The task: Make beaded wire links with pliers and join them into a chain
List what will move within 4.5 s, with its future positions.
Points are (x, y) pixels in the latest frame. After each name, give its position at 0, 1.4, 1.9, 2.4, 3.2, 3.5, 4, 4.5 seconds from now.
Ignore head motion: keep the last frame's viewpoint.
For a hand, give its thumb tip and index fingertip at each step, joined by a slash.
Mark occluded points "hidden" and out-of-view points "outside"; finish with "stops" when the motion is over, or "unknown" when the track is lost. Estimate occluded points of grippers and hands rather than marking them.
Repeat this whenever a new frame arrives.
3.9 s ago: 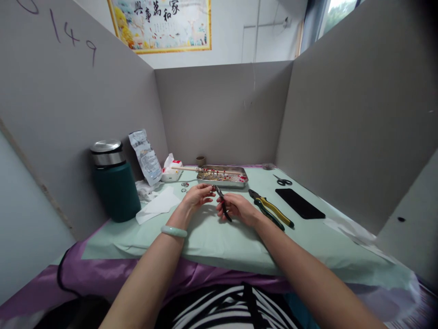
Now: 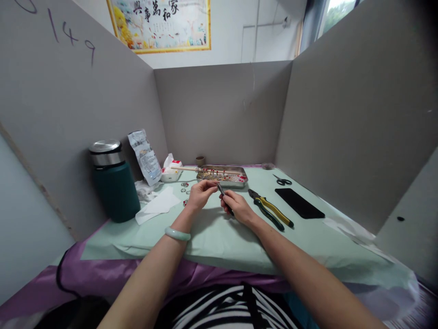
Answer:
small black-handled pliers: (224, 198) (224, 201) (223, 198) (224, 202) (229, 213) stops
small beaded wire ring: (218, 185) (216, 186) (216, 187) (216, 190) (223, 194) stops
left hand: (217, 188)/(217, 187) (218, 184)/(217, 187) (219, 187)/(218, 187) (216, 189)/(216, 190) (224, 195)/(222, 195) (222, 192)/(222, 196) (222, 189)/(222, 194) (215, 180)/(221, 181)

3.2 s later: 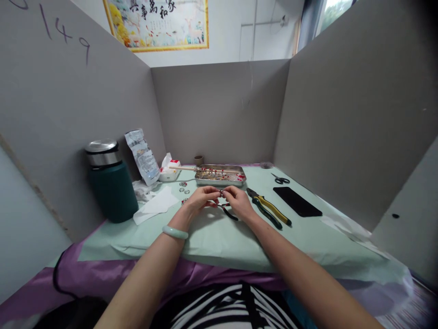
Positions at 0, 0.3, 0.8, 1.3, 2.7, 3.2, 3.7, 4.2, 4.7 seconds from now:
left hand: (223, 194)/(221, 194) (221, 191)/(220, 196) (220, 189)/(220, 193) (213, 179)/(220, 180) (199, 174)/(225, 175) (198, 173)/(225, 175) (199, 173)/(224, 175) (199, 173)/(226, 176) (217, 185)/(219, 188)
right hand: (224, 192)/(221, 195) (224, 192)/(219, 192) (221, 196)/(220, 192) (221, 193)/(222, 193) (218, 194)/(217, 199) (217, 195)/(217, 201) (218, 200)/(215, 189) (215, 204)/(216, 200) (220, 195)/(222, 190)

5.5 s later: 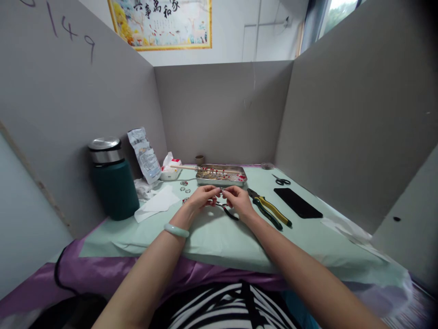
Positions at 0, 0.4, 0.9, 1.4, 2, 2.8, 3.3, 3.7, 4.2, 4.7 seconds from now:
small beaded wire ring: (221, 190) (221, 191) (221, 193) (198, 188) (183, 199) (187, 200) hidden hidden hidden hidden
small beaded wire ring: (188, 191) (188, 191) (188, 191) (188, 191) (188, 191) (190, 187) (212, 184) (221, 191) stops
left hand: (222, 189)/(221, 193) (222, 190)/(221, 195) (222, 194)/(221, 197) (199, 187)/(200, 186) (184, 201)/(186, 197) (188, 193)/(191, 189) (210, 187)/(213, 181) (220, 196)/(222, 189) (219, 191)/(220, 189) (220, 191)/(220, 189)
right hand: (222, 191)/(225, 193) (223, 191)/(224, 194) (222, 193)/(223, 196) (223, 193)/(224, 198) (222, 195)/(223, 201) (222, 197)/(223, 202) (224, 193)/(224, 197) stops

